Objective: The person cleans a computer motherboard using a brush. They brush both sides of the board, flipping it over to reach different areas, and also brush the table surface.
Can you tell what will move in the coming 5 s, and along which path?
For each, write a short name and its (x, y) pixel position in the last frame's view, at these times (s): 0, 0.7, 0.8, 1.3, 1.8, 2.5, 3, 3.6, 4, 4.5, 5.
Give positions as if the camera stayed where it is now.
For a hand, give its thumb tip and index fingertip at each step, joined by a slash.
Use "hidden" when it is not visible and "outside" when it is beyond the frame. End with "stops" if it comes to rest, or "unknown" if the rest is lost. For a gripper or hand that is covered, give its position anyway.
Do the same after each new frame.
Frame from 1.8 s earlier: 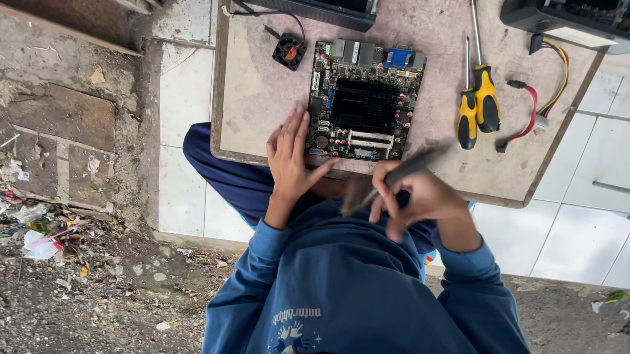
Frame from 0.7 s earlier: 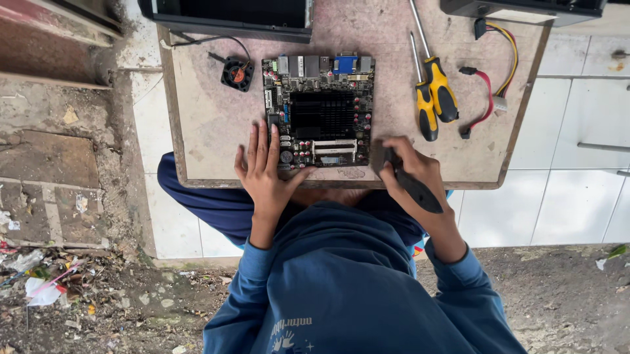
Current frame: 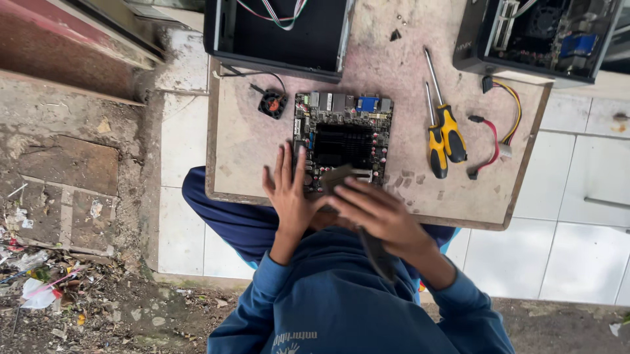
black motherboard: (343, 141) (344, 144) (349, 144) (364, 137) stops
black-handled brush: (360, 224) (419, 214) (428, 216) (455, 189) (395, 126) (402, 107) (359, 155) (367, 183) (403, 138) (384, 140) (398, 149)
left hand: (339, 194)/(304, 154) (346, 190)/(314, 157) (349, 190)/(319, 156) (375, 184)/(339, 145) (375, 160)/(345, 129) (376, 163)/(337, 130) (368, 159)/(318, 133) (362, 158)/(316, 136) (373, 162)/(323, 133) (374, 164)/(331, 134) (375, 164)/(335, 134)
right hand: (346, 218)/(334, 200) (403, 200)/(398, 182) (412, 200)/(409, 184) (431, 173)/(434, 160) (391, 131)/(386, 122) (387, 132)/(397, 132) (349, 157)/(337, 147) (355, 169)/(354, 157) (388, 143)/(385, 135) (376, 150)/(388, 152) (382, 157)/(390, 156)

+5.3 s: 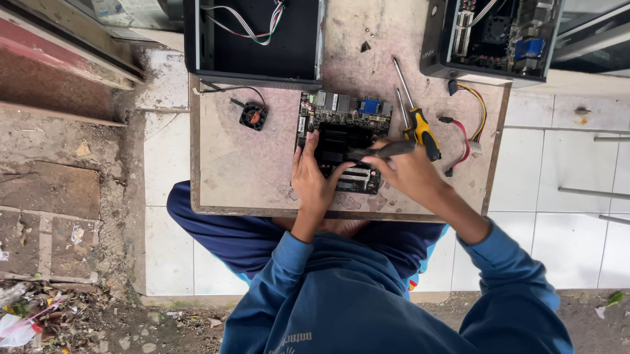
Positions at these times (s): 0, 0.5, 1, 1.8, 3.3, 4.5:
black-handled brush: (381, 151) (381, 151) (377, 143) (383, 143) (362, 105) (421, 189)
left hand: (354, 166)/(314, 141) (354, 167)/(314, 140) (355, 167)/(315, 141) (355, 166)/(316, 141) (350, 168)/(318, 126) (279, 138)/(291, 138)
right hand: (366, 160)/(371, 160) (364, 162)/(368, 161) (365, 151)/(370, 151) (375, 151)/(383, 151) (338, 123)/(341, 118) (424, 174)/(408, 163)

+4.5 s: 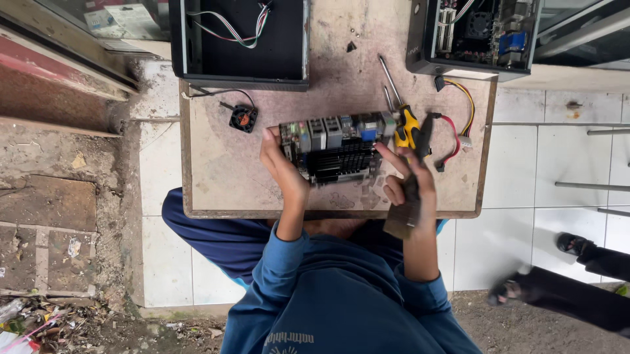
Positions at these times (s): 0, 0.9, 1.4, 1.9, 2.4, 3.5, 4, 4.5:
black-handled brush: (411, 182) (400, 187) (389, 182) (427, 168) (351, 210) (318, 177) (293, 110) (360, 103)
left hand: (267, 137)/(280, 138) (278, 165)/(271, 154) (295, 161)/(297, 159) (302, 164)/(289, 148) (336, 200)/(294, 145) (332, 201)/(276, 149) (334, 205)/(264, 152) (336, 203)/(283, 142)
right hand: (414, 167)/(398, 156) (388, 179)/(391, 164) (379, 179)/(387, 167) (416, 159)/(417, 168) (336, 191)/(335, 196) (289, 178)/(293, 196) (273, 115)/(280, 133) (335, 89)/(327, 102)

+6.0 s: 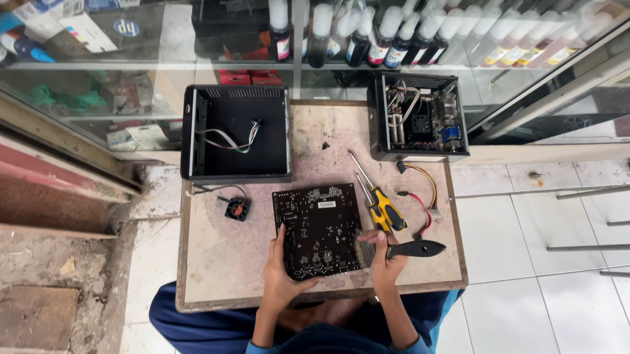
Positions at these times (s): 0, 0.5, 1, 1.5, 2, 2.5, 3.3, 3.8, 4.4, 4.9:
black-handled brush: (399, 250) (388, 242) (376, 218) (343, 216) (295, 252) (299, 263) (269, 200) (352, 169) (332, 256) (407, 259)
left hand: (326, 283)/(280, 230) (327, 282)/(280, 228) (328, 281)/(280, 229) (325, 283)/(278, 233) (309, 267)/(281, 248) (311, 276)/(253, 249) (322, 283)/(256, 242) (323, 287)/(259, 240) (316, 281)/(276, 240) (323, 286)/(275, 238)
right hand: (383, 239)/(371, 249) (376, 238)/(365, 249) (362, 214)/(354, 215) (328, 214)/(317, 223) (278, 254)/(281, 260) (279, 266)/(278, 273) (259, 195)/(273, 198) (334, 174)/(332, 174) (320, 251)/(321, 270) (394, 251)/(383, 262)

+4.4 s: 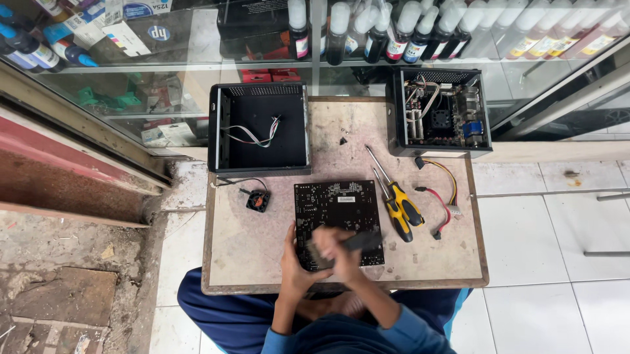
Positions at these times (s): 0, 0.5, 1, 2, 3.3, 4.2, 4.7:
black motherboard: (339, 223) (336, 225) (337, 223) (337, 224) (338, 223) (334, 232) (343, 265)
black-handled brush: (345, 246) (421, 253) (395, 244) (427, 233) (402, 241) (396, 249) (402, 260)
left hand: (331, 272)/(292, 231) (337, 277)/(291, 229) (337, 277)/(290, 227) (337, 277)/(295, 227) (306, 231)/(305, 212) (303, 215)/(299, 225) (314, 307)/(310, 291)
right hand: (333, 241)/(334, 259) (408, 244)/(397, 255) (386, 236)/(371, 253) (420, 222)/(405, 237) (395, 255)/(402, 259) (383, 234)/(380, 236) (384, 247)/(381, 255)

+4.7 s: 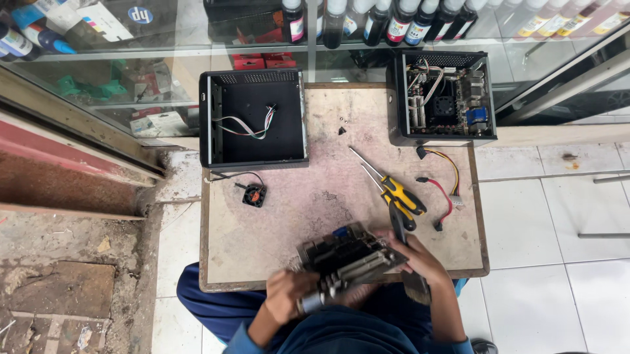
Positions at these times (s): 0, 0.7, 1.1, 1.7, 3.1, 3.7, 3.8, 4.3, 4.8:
black motherboard: (346, 264) (342, 257) (327, 255) (313, 247) (210, 271) (207, 273) (206, 272) (186, 291) (224, 275)
black-handled brush: (407, 254) (397, 260) (382, 249) (394, 230) (421, 177) (419, 211) (425, 208) (402, 197) (379, 186)
shorter yellow-black screwdriver: (390, 200) (390, 200) (390, 200) (367, 212) (397, 172) (396, 178) stops
longer yellow-black screwdriver: (388, 182) (388, 182) (388, 182) (371, 198) (402, 165) stops
red SATA cable: (449, 202) (449, 202) (449, 202) (449, 202) (439, 173) (441, 178) stops
left hand: (317, 308)/(313, 292) (316, 292)/(313, 291) (306, 307)/(308, 282) (287, 292)/(258, 254) (181, 328)/(181, 330) (181, 330)/(177, 323) (180, 333)/(175, 326) (188, 348)/(165, 352) (193, 336)/(189, 329)
right hand: (388, 241)/(384, 249) (375, 256)/(375, 251) (359, 244)/(365, 237) (381, 242)/(401, 230) (404, 190)/(431, 180) (407, 208)/(404, 206) (408, 207)/(411, 208) (227, 267)/(223, 258) (370, 191)/(367, 178)

